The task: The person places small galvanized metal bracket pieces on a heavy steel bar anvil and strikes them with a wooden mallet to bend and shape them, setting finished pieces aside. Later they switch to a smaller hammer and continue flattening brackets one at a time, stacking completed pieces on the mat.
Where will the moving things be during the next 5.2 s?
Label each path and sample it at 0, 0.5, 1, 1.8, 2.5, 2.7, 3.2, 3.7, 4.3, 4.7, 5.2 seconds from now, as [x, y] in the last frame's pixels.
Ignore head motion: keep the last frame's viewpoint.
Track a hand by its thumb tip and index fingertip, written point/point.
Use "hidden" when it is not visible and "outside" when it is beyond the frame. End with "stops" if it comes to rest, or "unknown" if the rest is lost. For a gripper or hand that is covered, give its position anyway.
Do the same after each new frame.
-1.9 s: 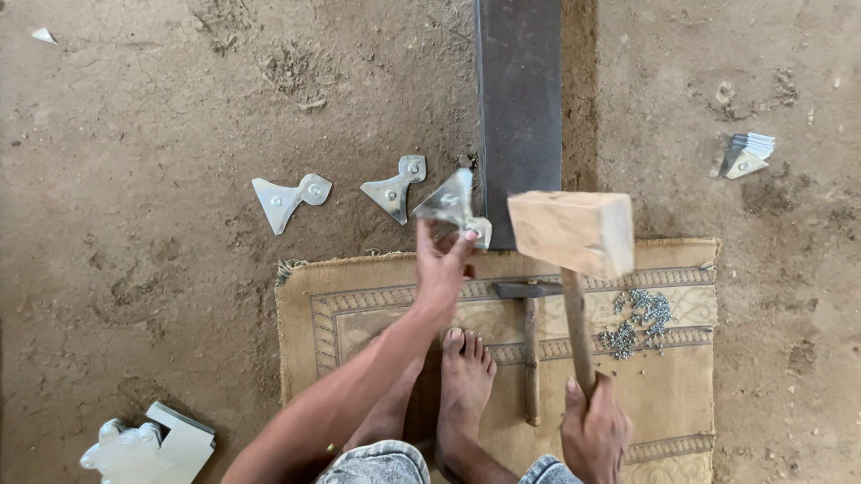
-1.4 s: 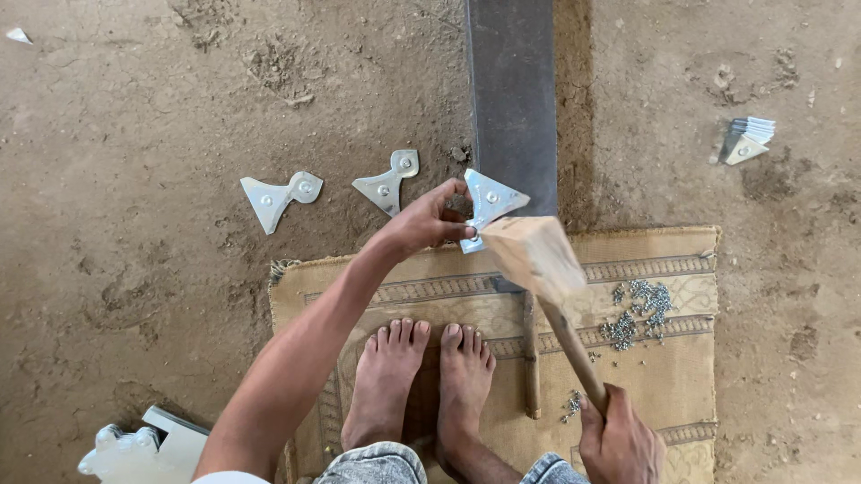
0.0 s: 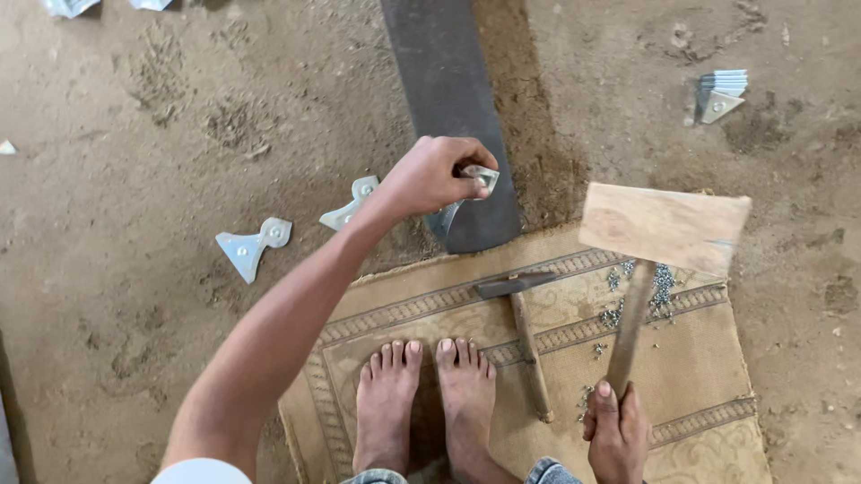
wooden mallet: [650, 262] [599, 212] [519, 172] [569, 287] [554, 268] [554, 268] [578, 187] [516, 121] [524, 111] [523, 116] [521, 125]
galvanized metal bracket: [460, 195] [456, 179] [456, 184] [418, 221] [475, 213] [470, 146] [462, 138] [445, 137] [440, 135] [428, 134] [416, 133]
left hand: [487, 185]/[495, 158] [460, 186]/[407, 119] [455, 185]/[444, 177] [417, 221]/[410, 224] [474, 210]/[459, 173] [469, 160]/[448, 125] [459, 148]/[386, 53] [447, 142]/[373, 44] [439, 143]/[374, 40] [429, 143]/[378, 44] [414, 141]/[377, 47]
right hand: [606, 382]/[597, 400] [584, 355]/[594, 350] [534, 301]/[549, 287] [562, 387]/[569, 388] [541, 260]/[514, 269] [530, 346]/[578, 325] [580, 339]/[606, 303] [552, 283]/[565, 246] [554, 280]/[569, 240] [554, 278]/[563, 240] [556, 272]/[564, 236]

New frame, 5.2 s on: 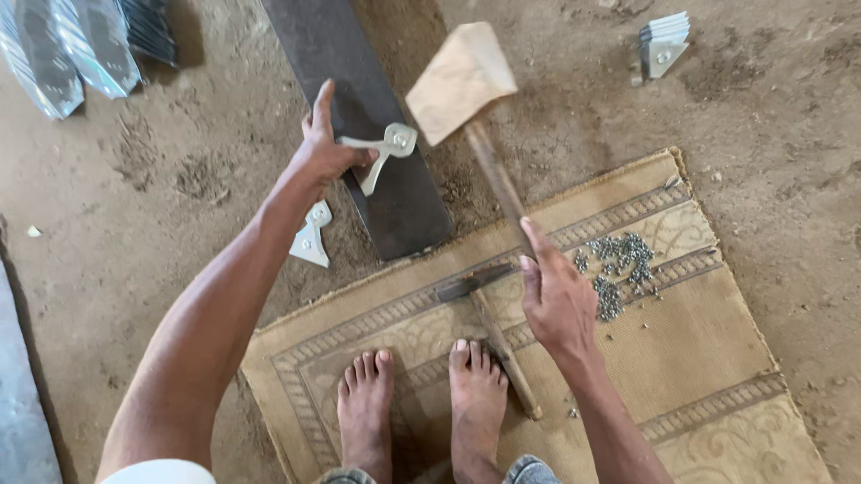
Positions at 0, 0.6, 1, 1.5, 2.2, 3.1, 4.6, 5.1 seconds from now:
wooden mallet: [474, 121] [502, 156] [467, 122] [469, 115] [509, 157] [521, 158] [554, 154] [558, 154]
galvanized metal bracket: [378, 151] [385, 150] [389, 147] [386, 147] [361, 154] [371, 153] [239, 292] [253, 277]
galvanized metal bracket: [311, 235] [311, 235] [311, 235] [311, 235] [311, 235] [311, 235] [311, 235] [334, 239]
left hand: [376, 158]/[325, 80] [393, 152]/[320, 78] [399, 149]/[318, 76] [389, 152]/[321, 74] [370, 150]/[323, 79] [384, 147]/[332, 78] [306, 246]/[289, 228] [369, 245]/[359, 231]
right hand: [529, 262]/[531, 224] [537, 274]/[544, 240] [525, 263]/[532, 224] [524, 252]/[531, 216] [541, 274]/[551, 241] [538, 277]/[554, 245] [559, 274]/[575, 242] [563, 271]/[574, 239]

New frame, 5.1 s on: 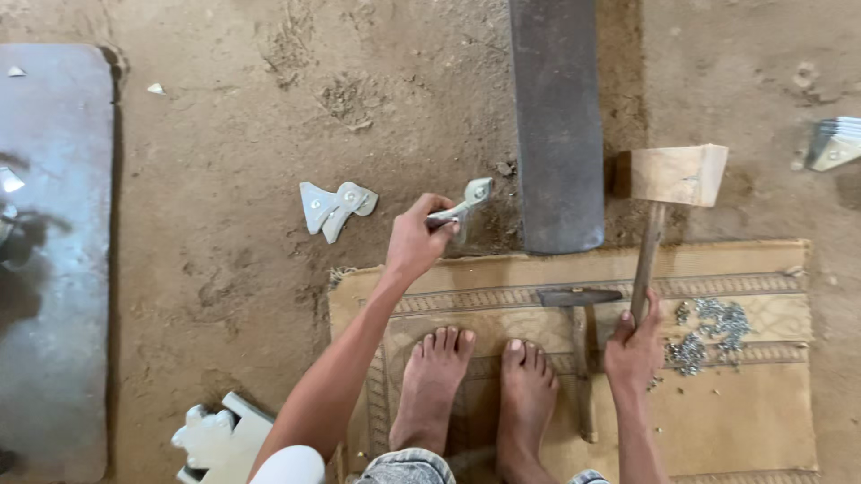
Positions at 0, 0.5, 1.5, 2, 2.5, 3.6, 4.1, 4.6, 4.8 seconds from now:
wooden mallet: [663, 202] [680, 190] [650, 221] [639, 222] [599, 230] [643, 262] [603, 243] [645, 273] [649, 273]
galvanized metal bracket: [459, 208] [496, 193] [509, 225] [526, 225] [527, 224] [521, 192] [520, 193] [523, 189] [523, 231]
left hand: [456, 222]/[450, 205] [499, 212]/[492, 197] [515, 207]/[525, 201] [523, 208]/[529, 203] [525, 207]/[528, 204] [514, 204]/[509, 190] [516, 206]/[508, 192] [537, 175]/[517, 147] [508, 219]/[514, 205]
right hand: [628, 312]/[654, 288] [639, 374]/[670, 352] [650, 387]/[676, 359] [635, 369]/[657, 344] [620, 385]/[637, 354] [644, 414]/[670, 396] [635, 402]/[661, 371] [650, 433]/[680, 401] [645, 430]/[677, 401]

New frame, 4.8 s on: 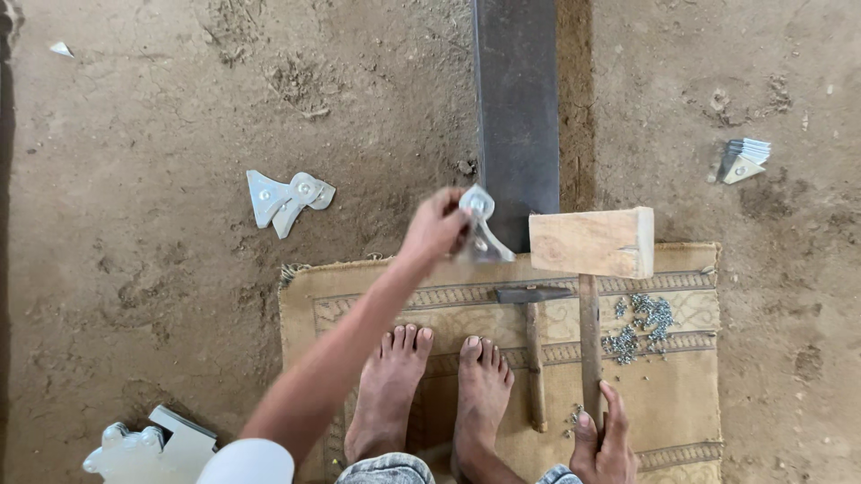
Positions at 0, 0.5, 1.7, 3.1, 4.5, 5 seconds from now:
wooden mallet: [589, 272] [602, 259] [525, 275] [534, 260] [521, 251] [514, 238]
galvanized metal bracket: [482, 230] [499, 259] [489, 270] [467, 263] stops
left hand: [464, 217]/[468, 204] [474, 253]/[471, 238] [471, 251]/[472, 232] [471, 240]/[483, 227] [465, 234]/[471, 219] [463, 235]/[469, 220]
right hand: [585, 416]/[612, 388] [602, 409]/[630, 392] [577, 390]/[585, 362] [592, 380]/[602, 347] [584, 373]/[593, 340] [573, 372]/[581, 337]

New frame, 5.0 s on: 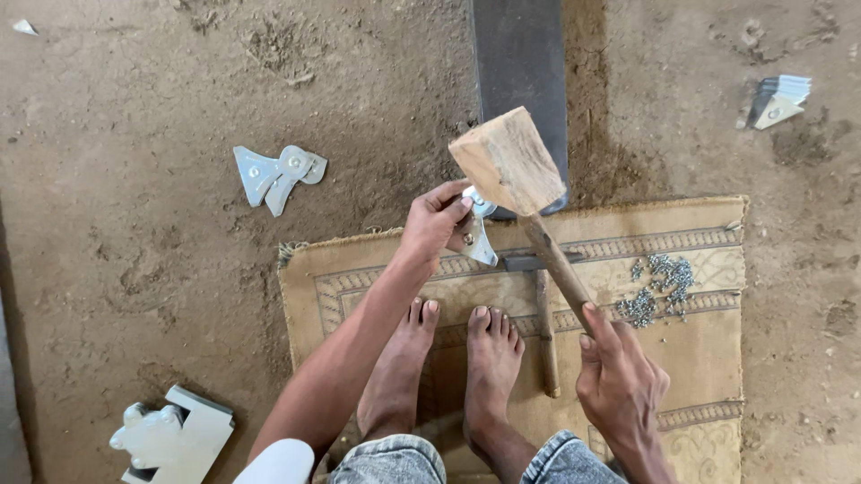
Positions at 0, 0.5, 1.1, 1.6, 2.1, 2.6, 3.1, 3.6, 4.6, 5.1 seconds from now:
wooden mallet: [522, 202] [534, 201] [552, 209] [591, 219] [608, 223] [614, 265] [595, 273] [575, 228] [581, 201] [609, 273]
galvanized metal bracket: [475, 229] [486, 227] [498, 221] [485, 167] [493, 182] [494, 180] [493, 177] [472, 175] [450, 177] [490, 178]
left hand: [468, 201]/[475, 186] [466, 207]/[470, 196] [474, 212]/[471, 206] [479, 199]/[465, 157] [477, 208]/[475, 162] [481, 202]/[478, 172] [482, 201]/[476, 174] [474, 201]/[456, 183] [468, 198]/[443, 186] [485, 200]/[478, 169]
right hand: [586, 337]/[594, 302] [587, 341]/[596, 305] [588, 345]/[603, 313] [598, 358]/[622, 328] [603, 363]/[631, 334] [632, 405]/[660, 389] [633, 390]/[646, 371] [616, 369]/[632, 339] [599, 355]/[621, 321] [648, 418]/[669, 402]

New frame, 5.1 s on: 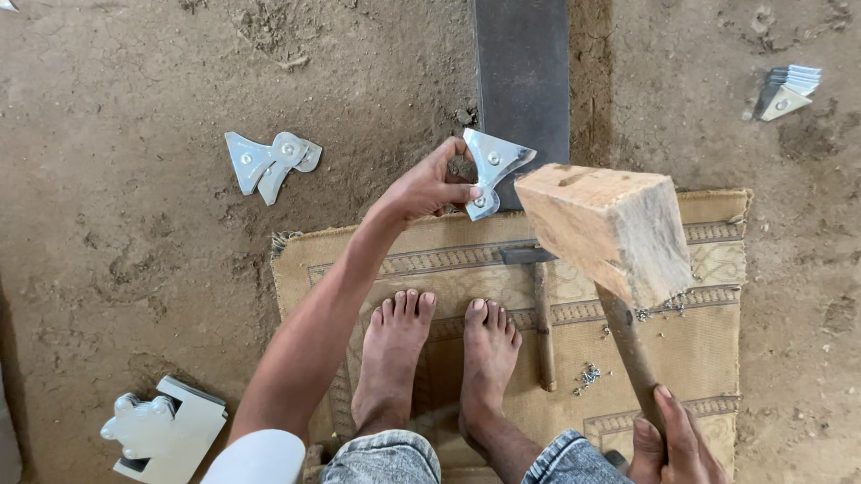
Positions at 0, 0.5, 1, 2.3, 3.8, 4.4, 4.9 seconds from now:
wooden mallet: [608, 266] [573, 257] [574, 230] [637, 239] [581, 85] [538, 203] [608, 190]
galvanized metal bracket: [490, 168] [488, 167] [478, 164] [533, 160] [498, 129] [495, 117] [505, 91]
left hand: [484, 191]/[477, 159] [478, 187]/[471, 159] [473, 190]/[460, 165] [488, 176]/[498, 141] [497, 120]/[465, 115] [505, 111]/[491, 111] [504, 107]/outside
right hand: [643, 413]/[666, 397] [625, 386]/[639, 350] [628, 373]/[643, 338] [614, 383]/[644, 358] [574, 252]/[596, 229] [572, 342]/[589, 309] [589, 336]/[617, 309]

